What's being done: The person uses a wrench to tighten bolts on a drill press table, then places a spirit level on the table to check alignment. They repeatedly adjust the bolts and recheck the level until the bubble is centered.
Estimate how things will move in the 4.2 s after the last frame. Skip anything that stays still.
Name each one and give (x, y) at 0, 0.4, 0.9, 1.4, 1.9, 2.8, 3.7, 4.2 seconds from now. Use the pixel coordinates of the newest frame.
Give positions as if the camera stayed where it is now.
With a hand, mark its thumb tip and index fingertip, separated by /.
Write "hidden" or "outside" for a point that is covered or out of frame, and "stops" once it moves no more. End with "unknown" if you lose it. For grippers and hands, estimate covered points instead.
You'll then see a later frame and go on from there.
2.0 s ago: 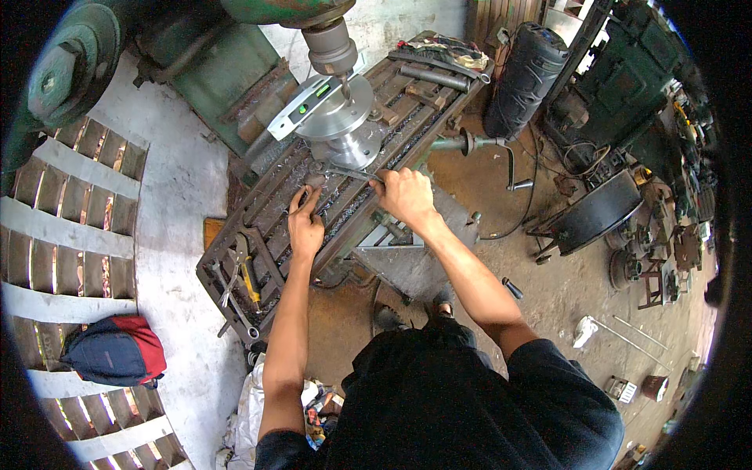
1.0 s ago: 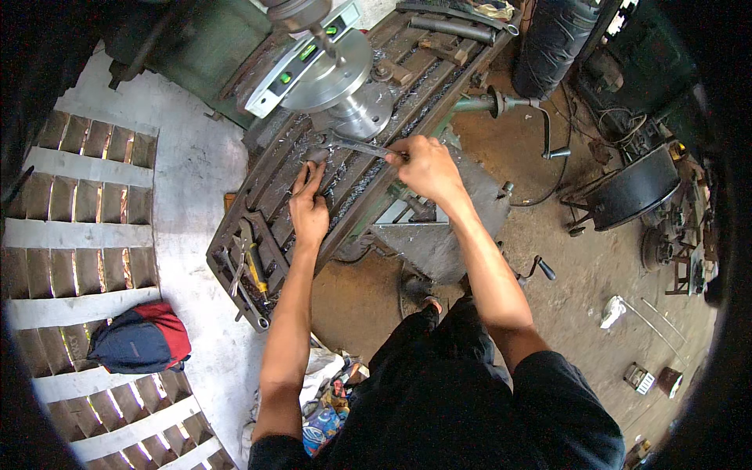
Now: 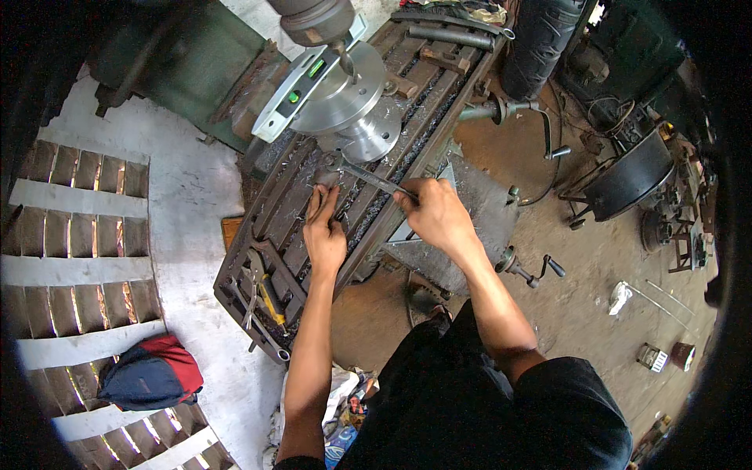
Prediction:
long steel combination wrench: (376, 181) (378, 182) (374, 205) (369, 228) (442, 284) (482, 295) (380, 158) (369, 135)
left hand: (330, 226)/(333, 187) (329, 228)/(334, 187) (327, 222)/(332, 186) (324, 222)/(317, 188) (318, 216)/(320, 187) (384, 381)/(387, 367) (324, 210)/(310, 183) (328, 218)/(315, 183)
right hand: (400, 197)/(410, 196) (401, 198)/(411, 197) (347, 254)/(359, 255) (395, 249)/(407, 247) (448, 312)/(457, 312) (501, 319)/(499, 310) (412, 164)/(401, 153) (402, 124)/(396, 118)

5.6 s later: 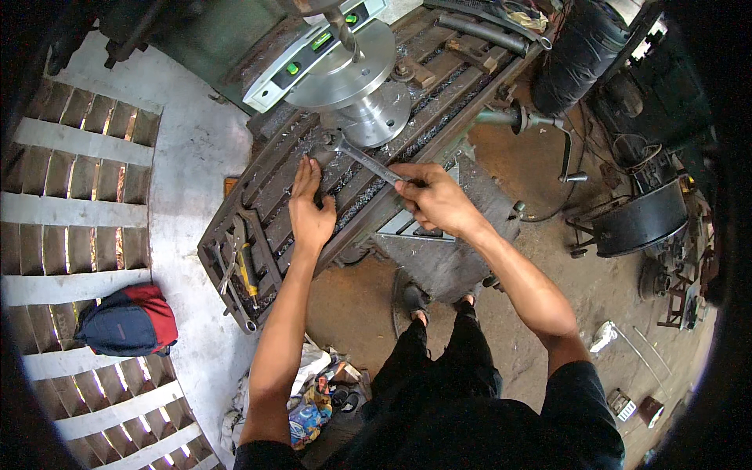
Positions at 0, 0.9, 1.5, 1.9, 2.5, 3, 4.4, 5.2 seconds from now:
long steel combination wrench: (374, 166) (369, 169) (366, 175) (358, 188) (375, 210) (454, 282) (412, 186) (378, 134)
left hand: (324, 199)/(315, 159) (320, 206)/(315, 163) (321, 207)/(318, 163) (323, 207)/(319, 165) (316, 200)/(315, 161) (347, 218)/(347, 206) (376, 229)/(368, 209) (330, 140)/(332, 123)
right hand: (398, 183)/(389, 170) (387, 189)/(386, 205) (385, 196)/(388, 216) (374, 214)/(371, 231) (384, 243)/(384, 253) (478, 300)/(477, 288) (448, 206)/(455, 197) (401, 145)/(423, 136)

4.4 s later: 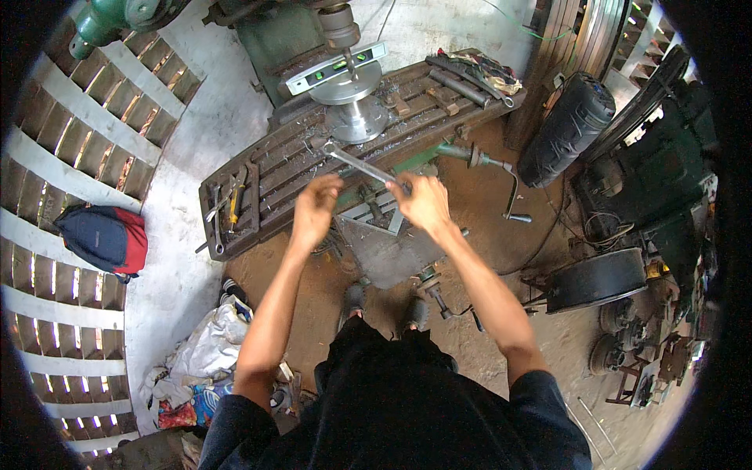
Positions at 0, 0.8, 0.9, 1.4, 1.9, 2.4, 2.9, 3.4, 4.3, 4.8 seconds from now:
long steel combination wrench: (369, 169) (361, 139) (361, 139) (364, 136) (363, 137) (363, 141) (360, 147) (358, 145) (346, 157) (349, 155)
left hand: (337, 190)/(336, 178) (328, 136)/(333, 124) (330, 135)/(334, 126) (327, 134)/(331, 127) (321, 133)/(327, 127) (322, 130)/(331, 126) (325, 128)/(334, 125) (325, 127)/(333, 124) (311, 138)/(321, 130) (318, 139)/(326, 131)
right hand: (390, 187)/(398, 187) (373, 148)/(391, 148) (375, 148)/(394, 149) (379, 140)/(397, 142) (371, 141)/(396, 143) (366, 148)/(397, 156) (359, 154)/(388, 167) (359, 151)/(387, 165) (353, 175)/(367, 177) (352, 164)/(370, 178)

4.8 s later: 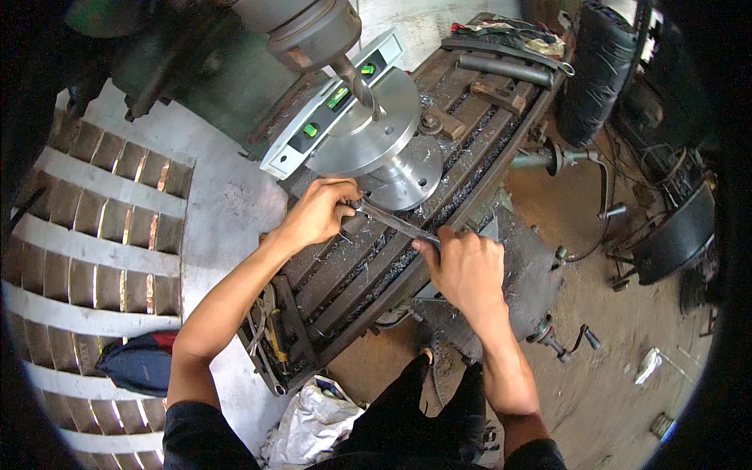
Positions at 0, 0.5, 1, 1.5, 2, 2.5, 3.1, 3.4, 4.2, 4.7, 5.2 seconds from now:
long steel combination wrench: (404, 227) (406, 214) (405, 229) (391, 242) (388, 251) (391, 241) (397, 242) (389, 246) (383, 253) (383, 251) (390, 242)
left hand: (349, 214)/(355, 199) (351, 194)/(364, 185) (354, 195)/(365, 189) (349, 206)/(359, 196) (344, 212)/(352, 202) (349, 206)/(360, 196) (352, 195)/(363, 189) (349, 205)/(356, 195) (342, 215)/(350, 202) (343, 213)/(355, 201) (338, 200)/(357, 186)
right hand: (417, 245)/(447, 252) (415, 233)/(461, 243) (406, 245)/(446, 264) (396, 265)/(424, 279) (394, 288)/(418, 289) (405, 268)/(425, 278) (402, 266)/(422, 282) (397, 272)/(418, 284) (389, 301)/(413, 289) (389, 297)/(411, 287) (409, 284)/(419, 270)

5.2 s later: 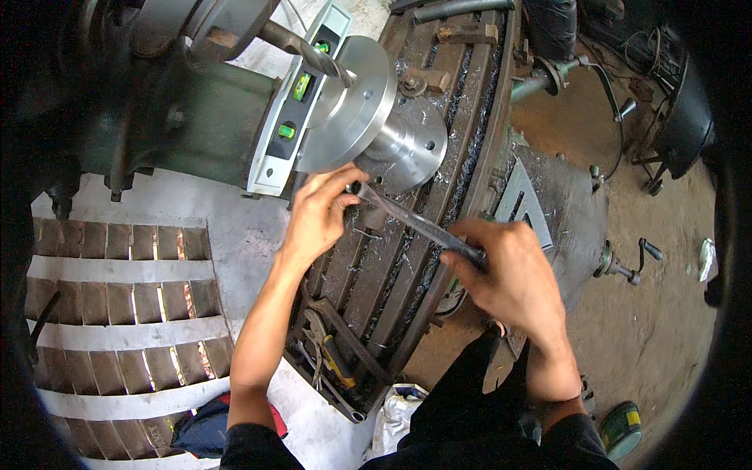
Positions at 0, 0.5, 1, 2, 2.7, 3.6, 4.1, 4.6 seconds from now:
long steel combination wrench: (419, 223) (418, 170) (410, 157) (403, 163) (398, 161) (413, 169) (412, 172) (404, 166)
left hand: (350, 200)/(363, 177) (364, 204)/(362, 185) (370, 202)/(365, 188) (364, 195)/(362, 182) (364, 186)/(363, 175) (367, 191)/(368, 179) (331, 224)/(337, 201) (335, 336)/(331, 314)
right hand: (456, 260)/(461, 241) (456, 167)/(460, 143) (437, 150)/(447, 120) (420, 164)/(459, 123) (420, 162)/(451, 119) (422, 178)/(477, 141) (425, 179)/(480, 144) (423, 168)/(477, 143)

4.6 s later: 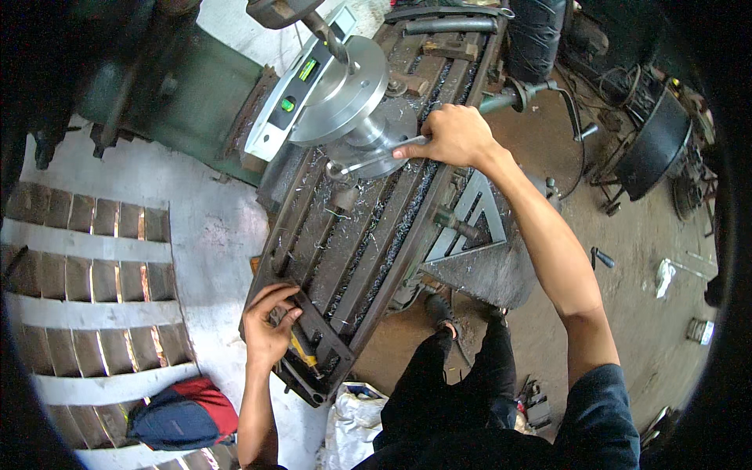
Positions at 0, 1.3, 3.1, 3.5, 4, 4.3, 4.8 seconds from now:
long steel combination wrench: (377, 156) (567, 225) (447, 392) (453, 380) (520, 322) (541, 230) (515, 202)
left hand: (298, 314)/(296, 290) (352, 287)/(339, 275) (356, 285)/(352, 265) (356, 285)/(351, 266) (345, 290)/(337, 273) (343, 294)/(334, 279) (344, 298)/(334, 281)
right hand: (395, 158)/(444, 144) (578, 253)/(578, 253) (466, 416)/(471, 395) (477, 403)/(482, 382) (548, 331)/(542, 317) (574, 244)/(567, 233) (551, 217)/(543, 212)

